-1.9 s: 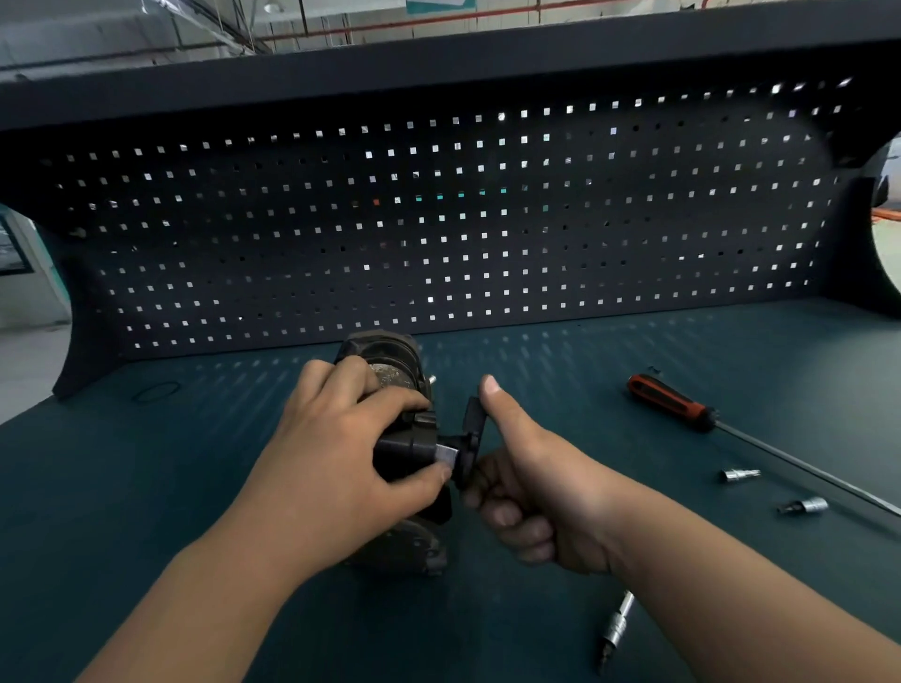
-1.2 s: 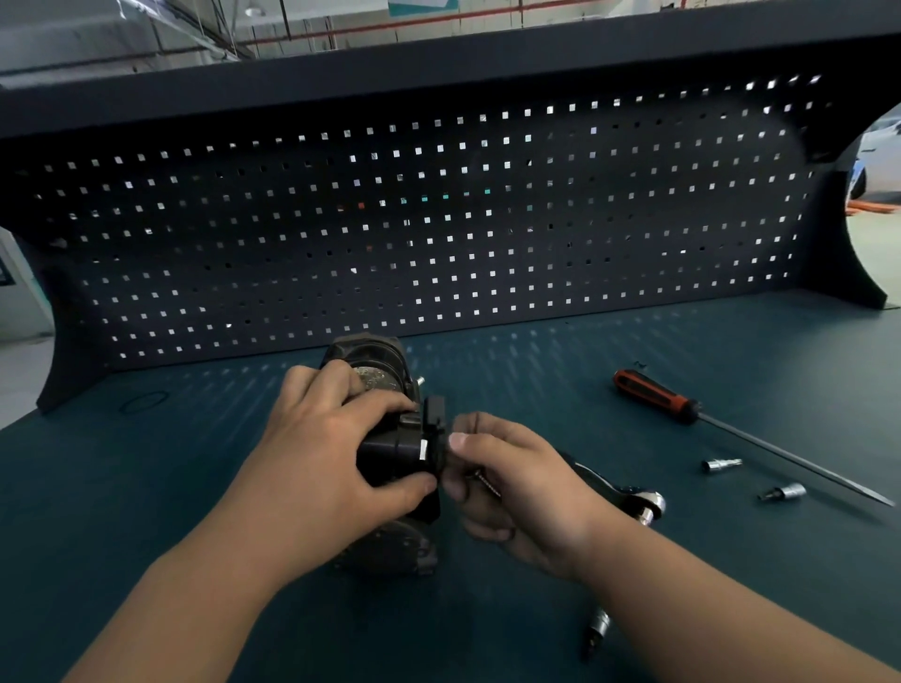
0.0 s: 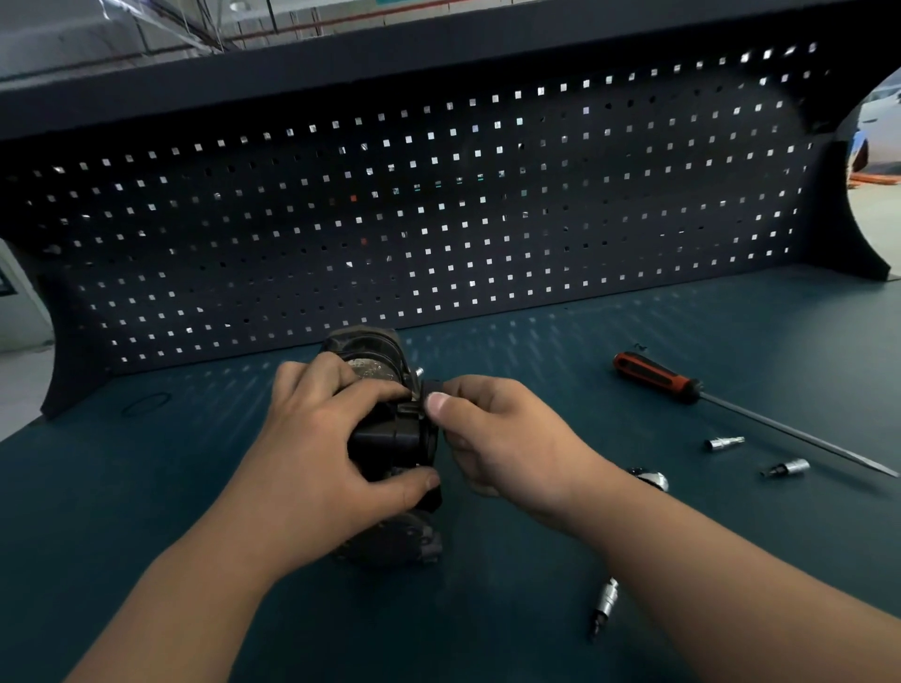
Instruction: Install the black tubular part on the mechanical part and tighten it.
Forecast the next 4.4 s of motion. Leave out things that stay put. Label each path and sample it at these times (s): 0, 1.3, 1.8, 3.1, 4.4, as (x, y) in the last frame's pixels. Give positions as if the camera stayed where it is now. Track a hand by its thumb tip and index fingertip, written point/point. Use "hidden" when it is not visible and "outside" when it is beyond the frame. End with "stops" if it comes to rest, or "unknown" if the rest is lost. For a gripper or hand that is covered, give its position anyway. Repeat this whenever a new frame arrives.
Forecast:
small silver screw: hidden hidden (481, 413) (434, 403) (428, 406)
left hand: (438, 486)/(418, 393) (460, 443)/(403, 407) (445, 438)/(396, 409) (456, 449)/(396, 423) (451, 461)/(407, 400)
right hand: (424, 396)/(433, 432) (424, 401)/(436, 444) (481, 407)/(477, 409) (438, 409)/(437, 405) (435, 400)/(443, 425)

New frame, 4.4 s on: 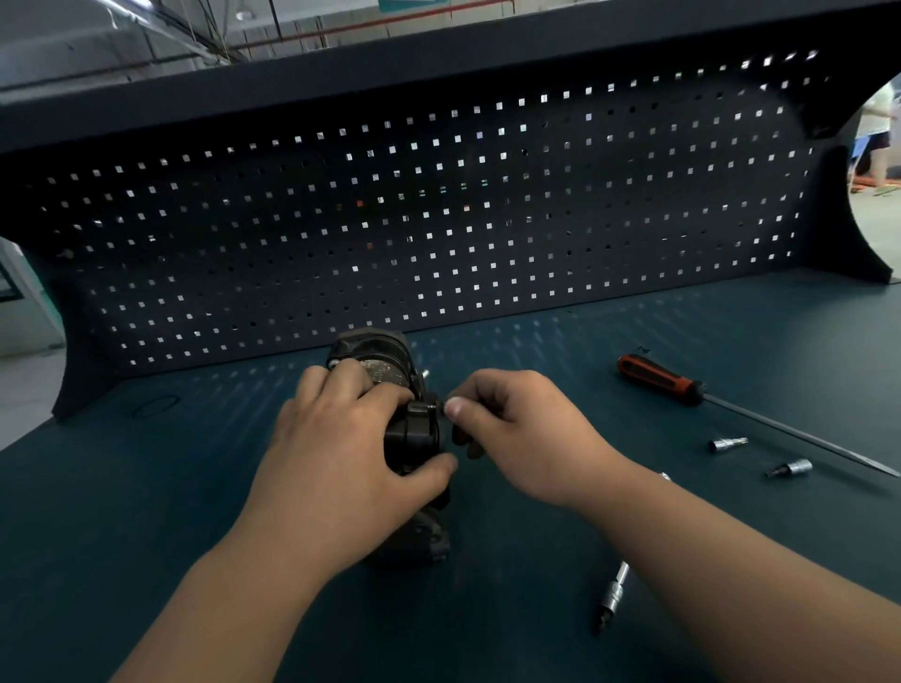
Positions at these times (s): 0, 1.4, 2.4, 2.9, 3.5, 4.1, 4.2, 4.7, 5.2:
dark metal compressor assembly: (393, 438) (383, 447) (386, 445) (386, 448) (383, 447) (381, 444) (379, 445) (381, 447) (372, 446)
ratchet wrench with extension bar: (622, 570) (622, 570) (622, 570) (622, 570) (622, 570) (622, 570) (622, 570) (622, 570) (649, 468)
left hand: (459, 459)/(415, 400) (527, 624)/(471, 458) (426, 494)/(375, 397) (431, 489)/(374, 394) (419, 491)/(371, 395) (412, 501)/(374, 396) (413, 500)/(375, 397) (421, 508)/(378, 398) (626, 581)/(579, 512)
right hand: (443, 400)/(451, 424) (479, 579)/(474, 572) (442, 469)/(448, 489) (445, 467)/(446, 490) (436, 491)/(439, 481) (431, 460)/(442, 505) (432, 477)/(442, 488) (466, 436)/(487, 494) (622, 442)/(638, 458)

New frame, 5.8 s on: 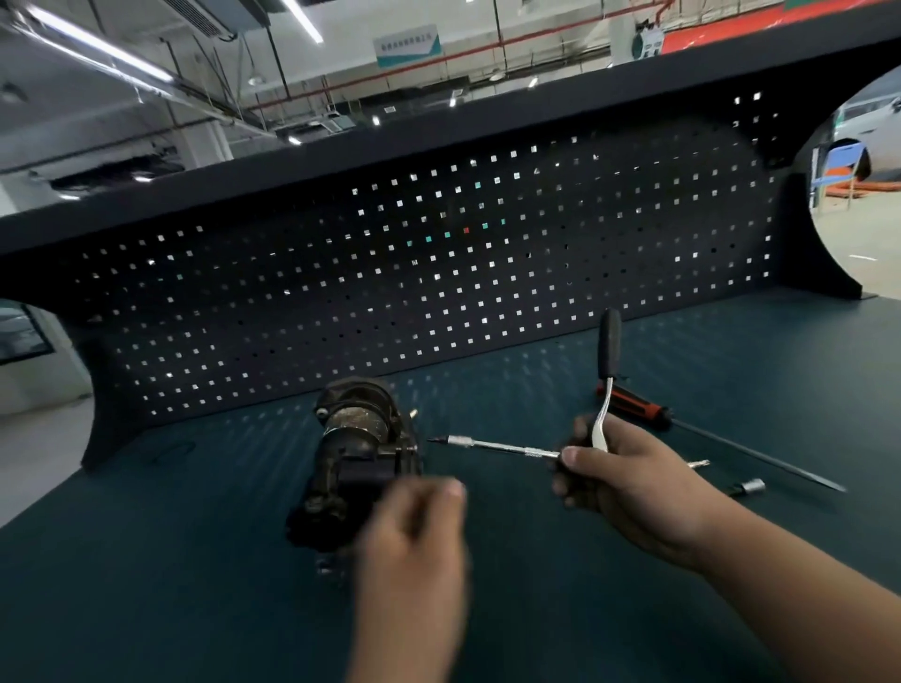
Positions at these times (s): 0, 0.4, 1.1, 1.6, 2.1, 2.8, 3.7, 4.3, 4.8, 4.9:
ratchet wrench with extension bar: (584, 453) (567, 455) (561, 446) (563, 453) (566, 457) (564, 465) (556, 487) (550, 485) (542, 481) (536, 483)
left hand: (447, 470)/(459, 489) (461, 449)/(491, 436) (457, 451)/(483, 436) (447, 456)/(474, 440) (482, 447)/(500, 443) (474, 454)/(493, 447) (465, 458)/(489, 457) (465, 455)/(501, 466) (458, 456)/(486, 458) (457, 455)/(485, 460)
right hand: (557, 458)/(568, 442) (538, 460)/(551, 445) (541, 452)/(545, 444) (555, 465)/(540, 429) (552, 451)/(544, 446) (551, 486)/(546, 461) (542, 465)/(535, 486) (539, 500)/(527, 481) (533, 495)/(518, 470) (534, 497)/(519, 471)

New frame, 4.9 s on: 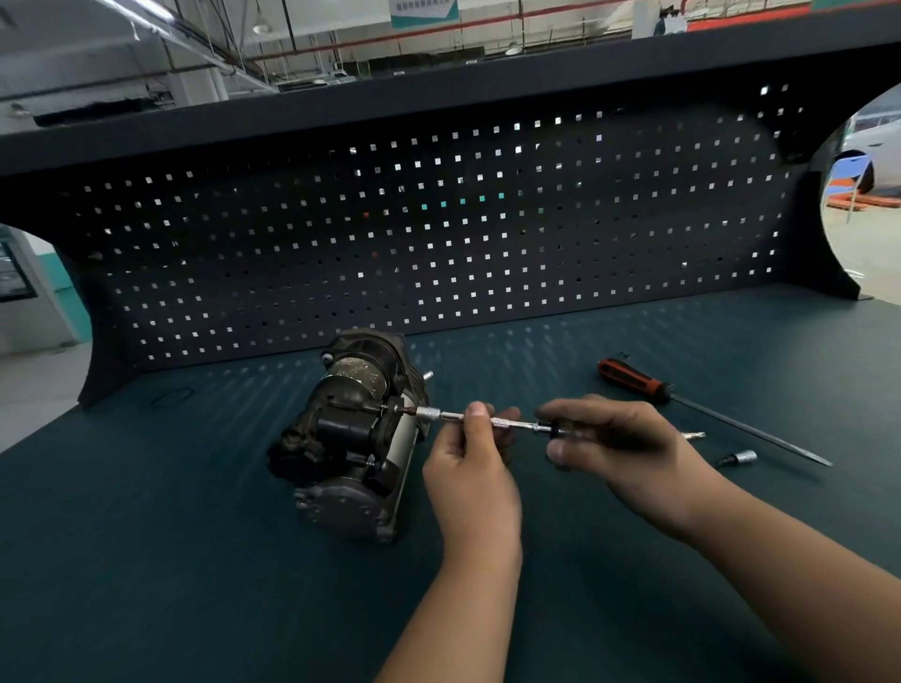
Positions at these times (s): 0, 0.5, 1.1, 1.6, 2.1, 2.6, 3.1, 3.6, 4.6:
black tubular part: (380, 432) (380, 432) (369, 434) (378, 431) (386, 430) (388, 430) (396, 429) stops
dark metal compressor assembly: (351, 437) (351, 437) (353, 430) (361, 430) (366, 430) stops
ratchet wrench with extension bar: (555, 428) (555, 428) (543, 458) (558, 441) (561, 434) (549, 426) (556, 422) (548, 418) (562, 411)
left hand: (473, 404)/(500, 410) (485, 425)/(459, 437) (392, 436)/(322, 392) (399, 428)/(325, 409) (404, 430)/(330, 411) (409, 428)/(331, 406) (404, 465)/(328, 400) (405, 465)/(330, 400) (424, 458)/(338, 392)
right hand: (544, 447)/(533, 421) (535, 451)/(524, 427) (509, 424)/(512, 451) (513, 426)/(505, 441) (516, 415)/(506, 444) (512, 439)/(514, 461) (517, 434)/(512, 440) (515, 418)/(510, 444) (532, 420)/(527, 422)

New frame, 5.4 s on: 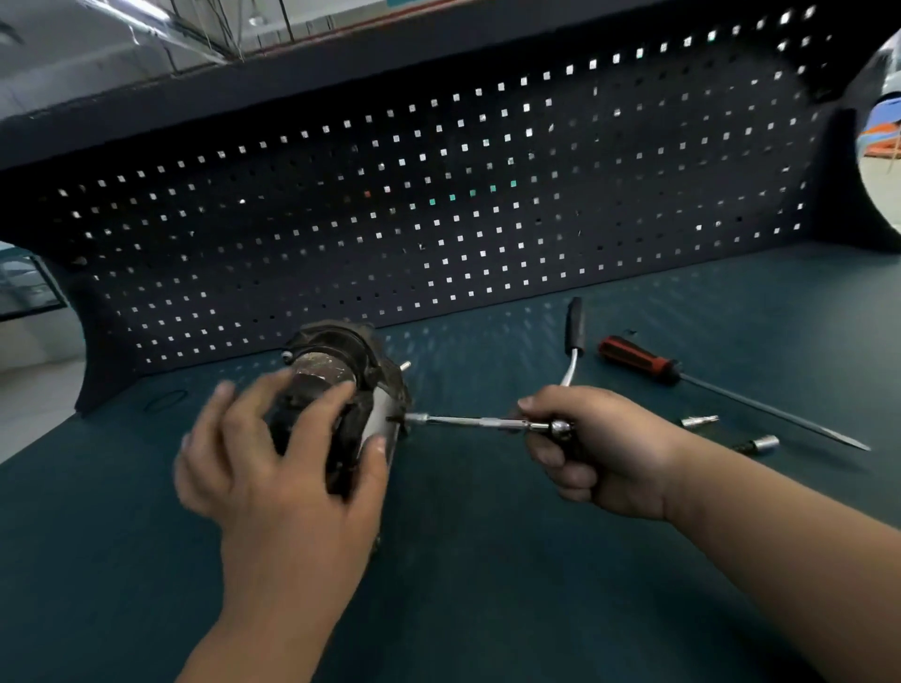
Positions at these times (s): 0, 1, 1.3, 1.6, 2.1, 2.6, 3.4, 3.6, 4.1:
ratchet wrench with extension bar: (558, 428) (497, 433) (512, 445) (507, 451) (550, 408) (550, 409) (545, 405) (535, 397) (540, 422)
left hand: (385, 440)/(351, 393) (497, 507)/(486, 499) (499, 512)/(486, 509) (484, 506)/(472, 516) (374, 436)/(292, 372) (372, 439)/(316, 390) (368, 433)/(328, 392) (368, 435)/(327, 391) (373, 441)/(327, 394)
right hand: (515, 410)/(522, 431) (511, 423)/(501, 457) (506, 418)/(505, 463) (508, 433)/(487, 463) (532, 402)/(511, 394) (533, 403)/(513, 395) (510, 393)/(538, 407) (499, 387)/(525, 411) (504, 405)/(527, 429)

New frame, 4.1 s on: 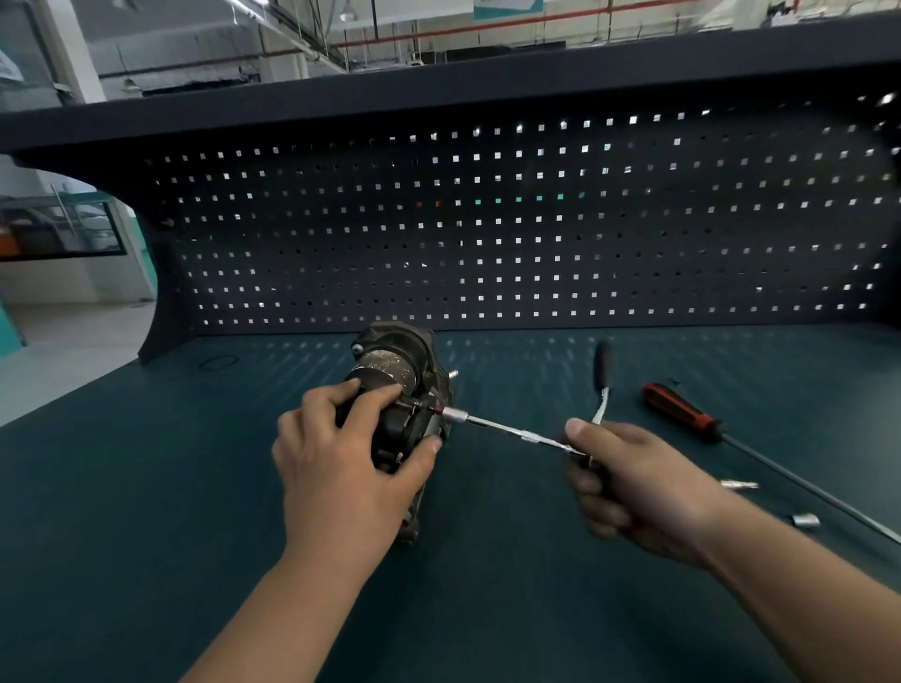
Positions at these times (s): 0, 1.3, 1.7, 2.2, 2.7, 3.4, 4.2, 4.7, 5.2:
ratchet wrench with extension bar: (590, 456) (595, 464) (592, 459) (587, 451) (607, 468) (604, 443) (593, 511) (596, 517) (582, 516)
left hand: (430, 443)/(395, 391) (437, 458)/(395, 388) (434, 460)/(395, 389) (433, 461)/(391, 387) (437, 464)/(397, 387) (431, 472)/(400, 387) (432, 483)/(401, 391) (431, 472)/(397, 392) (415, 480)/(395, 388)
right hand: (556, 434)/(576, 461) (550, 462)/(550, 463) (557, 445)/(560, 446) (546, 459)/(553, 457) (547, 435)/(548, 476) (567, 451)/(563, 449) (563, 512)/(550, 529) (563, 520)/(553, 533) (548, 507)/(537, 483)

